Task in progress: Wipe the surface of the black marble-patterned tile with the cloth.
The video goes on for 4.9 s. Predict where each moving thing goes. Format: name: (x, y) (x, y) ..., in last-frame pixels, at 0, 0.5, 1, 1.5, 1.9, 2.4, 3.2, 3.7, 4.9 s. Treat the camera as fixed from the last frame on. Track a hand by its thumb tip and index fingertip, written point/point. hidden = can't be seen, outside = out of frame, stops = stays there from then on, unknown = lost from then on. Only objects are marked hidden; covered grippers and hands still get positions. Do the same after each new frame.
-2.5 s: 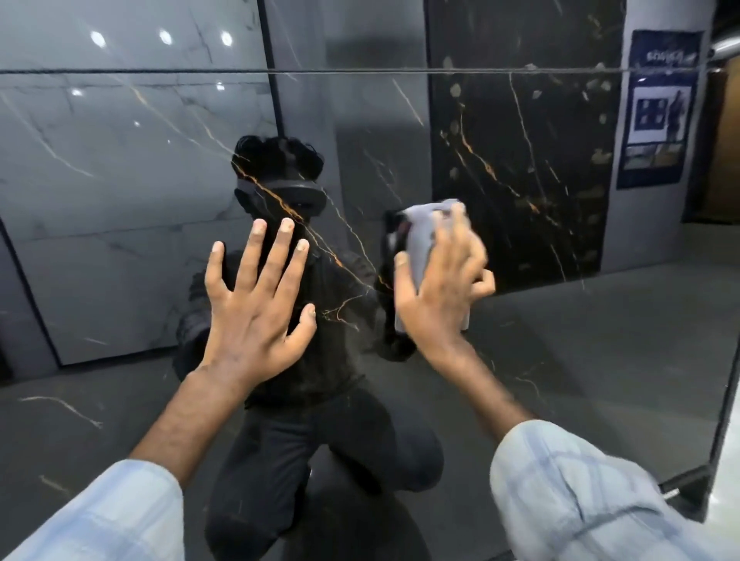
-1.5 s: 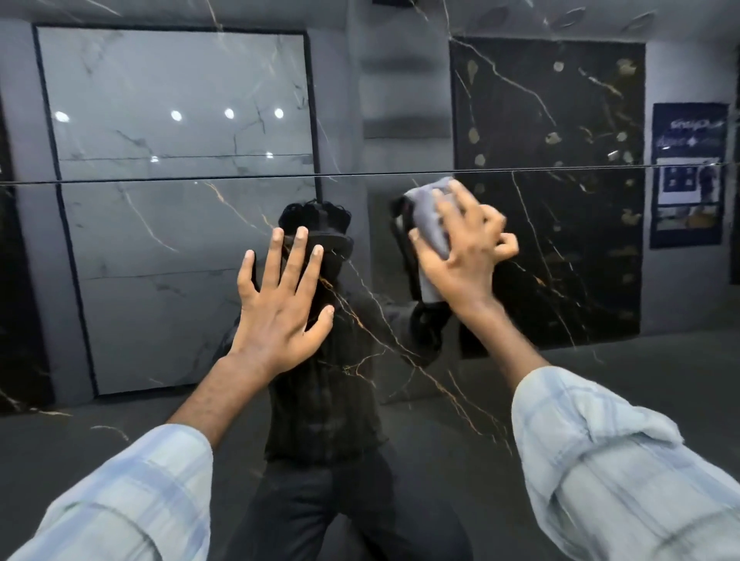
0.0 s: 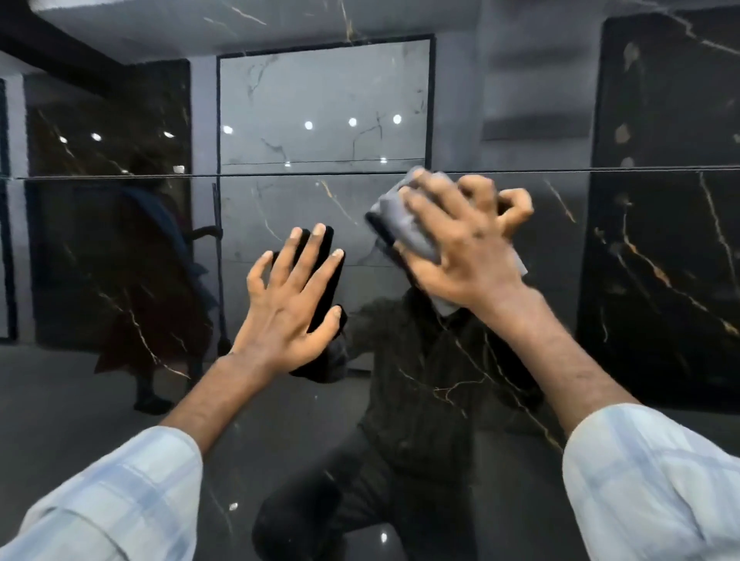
folded grey cloth: (425, 229) (407, 215) (410, 245) (420, 277) (482, 286) (500, 332) (552, 416) (465, 433) outside
left hand: (331, 304)/(330, 249) (318, 319)/(316, 265) (318, 324)/(314, 266) (330, 370)/(335, 313) (334, 381)/(335, 325) (332, 403)/(336, 346) (327, 469)/(331, 405) (328, 469)/(329, 405) (325, 523)/(333, 468)
right hand: (411, 237)/(414, 193) (380, 221)/(410, 185) (389, 249)/(422, 213) (397, 292)/(418, 254) (451, 293)/(489, 263) (474, 327)/(520, 304) (526, 396)/(583, 386) (458, 455)/(488, 417) outside

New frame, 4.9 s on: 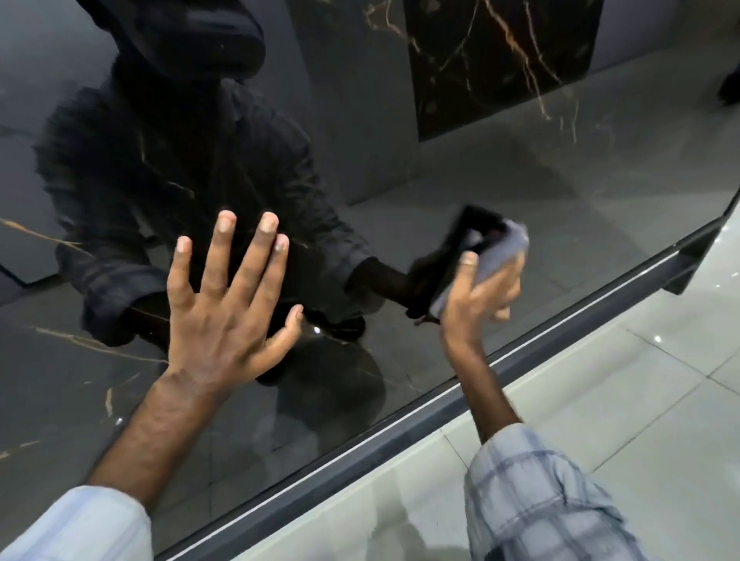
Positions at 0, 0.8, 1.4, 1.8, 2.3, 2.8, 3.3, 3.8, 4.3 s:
folded grey cloth: (486, 261) (503, 336) (512, 311) (414, 251) (393, 268) (373, 283) (393, 406) (331, 306) (387, 398)
left hand: (292, 295)/(268, 230) (310, 346)/(284, 297) (313, 346)/(287, 299) (313, 348)/(288, 302) (316, 346)/(290, 303) (305, 357)/(286, 308) (254, 398)/(241, 350) (249, 419)/(244, 370) (255, 418)/(258, 376)
right hand: (476, 261)/(513, 259) (516, 321)/(520, 339) (510, 302)/(522, 315) (383, 270)/(427, 236) unknown

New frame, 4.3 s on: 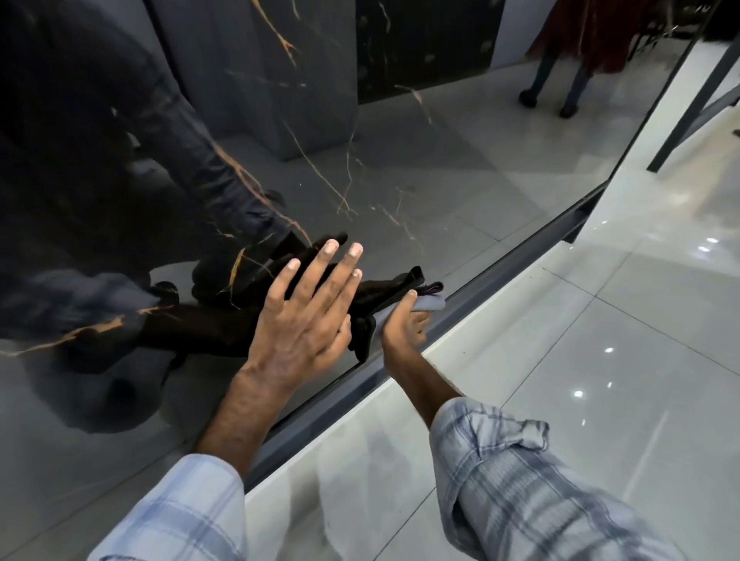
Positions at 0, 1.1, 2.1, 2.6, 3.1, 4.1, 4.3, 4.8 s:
folded grey cloth: (414, 307) outside outside hidden hidden hidden hidden outside
left hand: (341, 306)/(350, 261) outside unknown
right hand: (414, 295)/(425, 313) outside unknown

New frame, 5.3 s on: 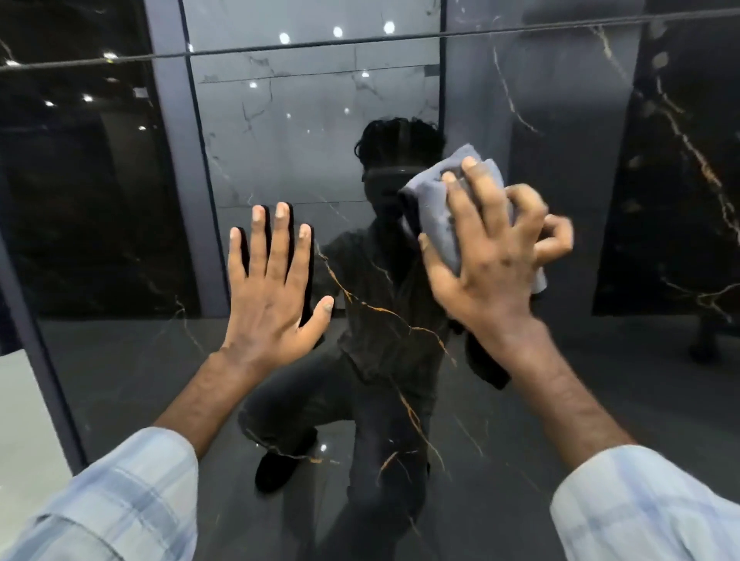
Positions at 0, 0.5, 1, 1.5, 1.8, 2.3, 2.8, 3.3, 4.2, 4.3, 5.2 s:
folded grey cloth: (462, 217) (482, 290) (514, 398) (352, 313) (524, 477) (411, 407) (475, 550) outside (426, 553) (407, 489) (365, 476)
left hand: (326, 291)/(300, 221) (299, 355)/(302, 297) (294, 355)/(307, 308) (286, 375)/(294, 319) (291, 383)/(299, 331) (306, 452)/(319, 407) (311, 451)/(320, 406) (308, 449)/(319, 407) (295, 460)/(300, 414) (295, 459)/(298, 414) (267, 431)/(264, 378)
right hand: (424, 248)/(437, 194) (458, 288)/(514, 262) (508, 387)/(548, 410) (331, 324)/(362, 286) (512, 467)/(553, 500) (389, 414)/(424, 388) (463, 521)/(505, 548) outside (419, 532)/outside (379, 479)/(438, 488) (321, 476)/(369, 470)

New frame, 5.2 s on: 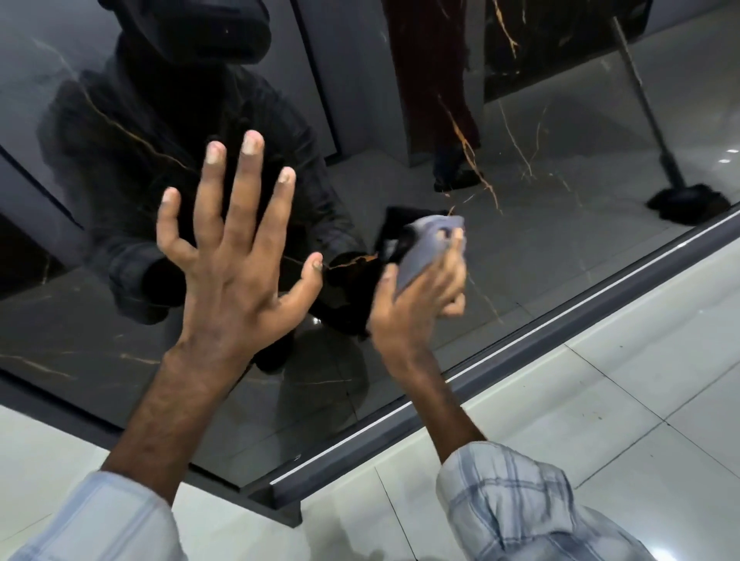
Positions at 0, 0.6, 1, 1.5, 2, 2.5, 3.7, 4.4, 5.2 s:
folded grey cloth: (425, 249) (427, 179) (423, 40) outside outside outside outside outside (268, 199)
left hand: (306, 245)/(271, 171) (295, 234)/(266, 154) (200, 81)/outside (148, 16)/outside outside outside outside (83, 129)/outside (238, 323)/(192, 251)
right hand: (376, 275)/(427, 241) (393, 194)/(443, 145) (360, 78)/outside outside outside unknown

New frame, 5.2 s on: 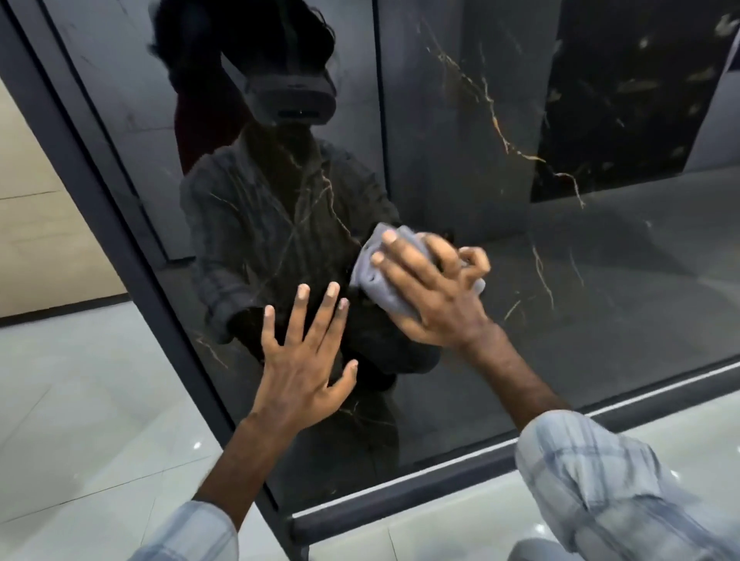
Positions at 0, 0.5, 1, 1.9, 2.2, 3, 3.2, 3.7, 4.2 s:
folded grey cloth: (399, 272) (470, 304) (401, 333) (463, 387) (436, 447) (444, 349) (433, 416) (422, 393) (409, 366)
left hand: (347, 355)/(336, 296) (352, 360)/(337, 309) (352, 356)/(334, 311) (349, 356)/(328, 313) (351, 357)/(329, 314) (277, 363)/(250, 324) (277, 364)/(249, 326) (277, 366)/(250, 329) (284, 366)/(259, 318)
right hand: (407, 275)/(407, 228) (435, 317)/(470, 282) (386, 348)/(415, 311) (445, 377)/(488, 370) (465, 426)/(461, 450) (428, 361)/(466, 354) (435, 396)/(468, 414) unknown

